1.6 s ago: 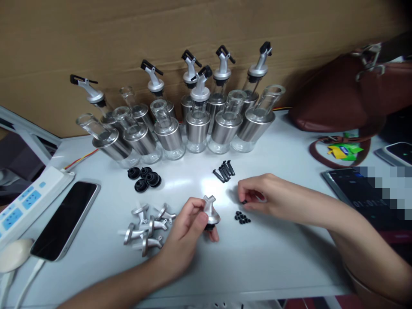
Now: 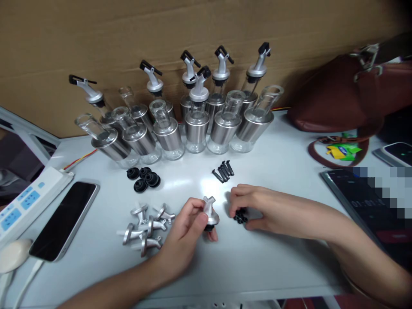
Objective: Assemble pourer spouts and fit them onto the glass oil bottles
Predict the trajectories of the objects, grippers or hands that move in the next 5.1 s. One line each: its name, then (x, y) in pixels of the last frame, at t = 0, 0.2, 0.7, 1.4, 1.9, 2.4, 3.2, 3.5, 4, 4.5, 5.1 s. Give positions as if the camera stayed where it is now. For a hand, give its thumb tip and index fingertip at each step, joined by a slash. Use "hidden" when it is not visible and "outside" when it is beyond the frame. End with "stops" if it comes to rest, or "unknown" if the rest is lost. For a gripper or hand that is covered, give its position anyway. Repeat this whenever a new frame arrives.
silver spout body: (210, 212) (209, 213) (214, 225) (227, 210) (227, 225) (223, 227) (243, 178) (241, 174) (245, 163) (210, 196) (194, 237)
black rubber stopper: (210, 227) (205, 226) (209, 220) (216, 210) (218, 225) (209, 226) (114, 176) (131, 181) (134, 183) (138, 185) (138, 185)
left hand: (207, 207)/(209, 217) (202, 205)/(209, 218) (210, 218)/(206, 212) (218, 217)/(212, 204) (227, 231)/(206, 235) (215, 235)/(201, 234) (121, 182)/(105, 190) (137, 183)/(124, 191) (139, 184)/(130, 190) (126, 192)/(129, 193) (178, 265)/(176, 212)
right hand: (249, 224)/(232, 221) (230, 218)/(230, 207) (211, 223)/(218, 227) (226, 211)/(239, 228) (226, 222)/(234, 242) (238, 241)/(225, 228) (251, 181)/(244, 193) (245, 176)/(239, 189) (251, 166)/(244, 176) (217, 205)/(209, 201) (202, 249)/(190, 240)

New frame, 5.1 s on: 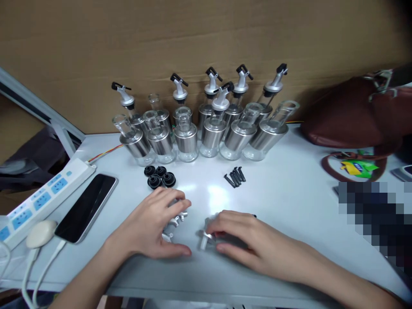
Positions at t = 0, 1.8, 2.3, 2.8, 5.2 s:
silver spout body: (207, 234) (187, 229) stops
glass bottle with steel sleeve: (212, 134) (212, 134) (212, 134) (209, 139) (222, 238)
silver spout body: (221, 100) (221, 100) (221, 100) (222, 106) (236, 156)
black spout lever: (224, 88) (224, 88) (224, 88) hidden (230, 140)
black rubber stopper: (218, 112) (218, 112) (218, 112) hidden (238, 172)
right hand: (216, 245)/(204, 236) (243, 204)/(232, 188) (252, 123)/(260, 95) (212, 107)/(215, 107) (242, 144)/(233, 167)

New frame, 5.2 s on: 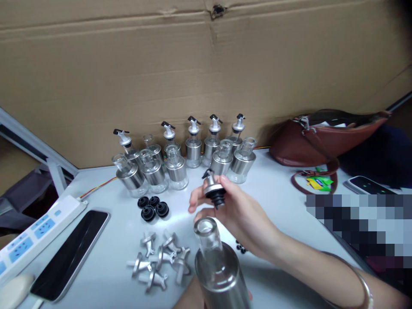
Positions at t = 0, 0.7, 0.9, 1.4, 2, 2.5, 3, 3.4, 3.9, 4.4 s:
glass bottle with steel sleeve: (219, 270) (222, 253) (221, 200) (204, 174) (201, 166) stops
silver spout body: (213, 186) (245, 207) (273, 172) (222, 169) (216, 178) (213, 229) (218, 263) (226, 289) (227, 288) (220, 273)
black spout lever: (207, 174) (234, 203) (272, 165) (219, 165) (212, 172) (208, 222) (219, 255) (233, 241) (241, 190) (236, 202)
small black spout cap: hidden (241, 193) (290, 156) (239, 164) (216, 168) (218, 196) (221, 233) (223, 269) (224, 264) (218, 253)
left hand: (232, 262)/(243, 289) outside/(231, 260) outside/(233, 258) outside/(233, 265) outside/(233, 264) (230, 292)/(221, 245) (238, 295)/(231, 254) (242, 307)/(233, 289) (245, 307)/(234, 286) (230, 283)/(224, 264)
right hand: (214, 178)/(212, 195) (218, 220)/(215, 204) (238, 177)/(245, 164) (210, 167)/(210, 164) (203, 179)/(205, 177) (201, 241)/(195, 215) (211, 280)/(208, 247) (228, 240)/(225, 255) (240, 190)/(242, 193) (238, 195)/(233, 189)

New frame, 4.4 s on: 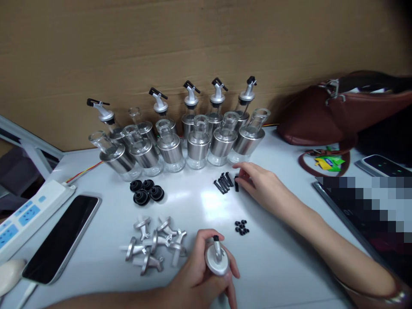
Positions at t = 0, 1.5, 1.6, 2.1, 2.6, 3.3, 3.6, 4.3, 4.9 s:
silver spout body: (218, 257) (218, 257) (218, 257) (218, 257) (217, 256) (216, 254) (219, 260) (226, 265) (219, 264)
small black spout cap: (216, 238) (216, 235) (216, 235) (216, 236) (213, 232) (211, 231) (213, 233) (220, 208) (225, 191)
left hand: (229, 270)/(222, 248) (236, 270)/(225, 253) (235, 270)/(225, 253) (237, 272)/(225, 256) (234, 271)/(225, 256) (231, 267)/(225, 257) (235, 281)/(231, 262) (242, 294)/(239, 273) (235, 289)/(234, 263)
right hand: (239, 177)/(233, 171) (230, 191)/(223, 187) (230, 190)/(224, 187) (225, 199)/(216, 190) (227, 193)/(221, 193) (226, 196)/(219, 196) (216, 231)/(207, 242) (217, 230)/(240, 255) (235, 192)/(226, 194)

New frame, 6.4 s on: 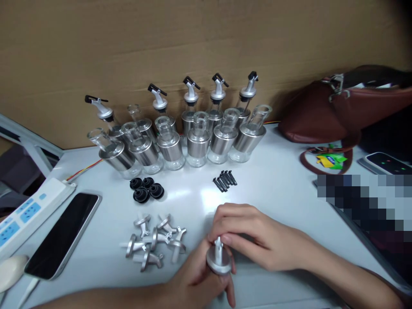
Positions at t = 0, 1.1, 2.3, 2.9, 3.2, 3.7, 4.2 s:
silver spout body: (219, 257) (210, 238) (218, 247) (223, 243) (220, 245) (226, 265) (236, 272)
black rubber stopper: hidden (217, 232) (227, 244) (241, 239) (238, 241) (246, 258) (259, 259)
left hand: (227, 269)/(232, 264) (217, 240)/(227, 240) (215, 239)/(223, 262) (224, 242)/(222, 264) (221, 238)/(222, 268) (227, 246)/(213, 288) (232, 255)/(211, 298)
right hand: (220, 237)/(209, 249) (219, 225)/(217, 235) (228, 249)/(236, 251) (233, 248)/(232, 249) (221, 241)/(237, 252) (232, 266)/(249, 277) (248, 258)/(273, 277)

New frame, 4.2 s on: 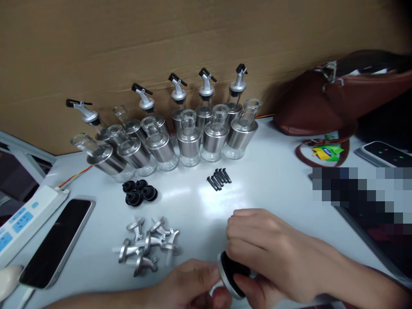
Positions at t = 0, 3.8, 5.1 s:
silver spout body: (223, 277) (173, 240) (173, 240)
black rubber stopper: (236, 271) (130, 179) (130, 179)
steel-sleeved glass bottle with pourer: (154, 124) hidden (208, 259)

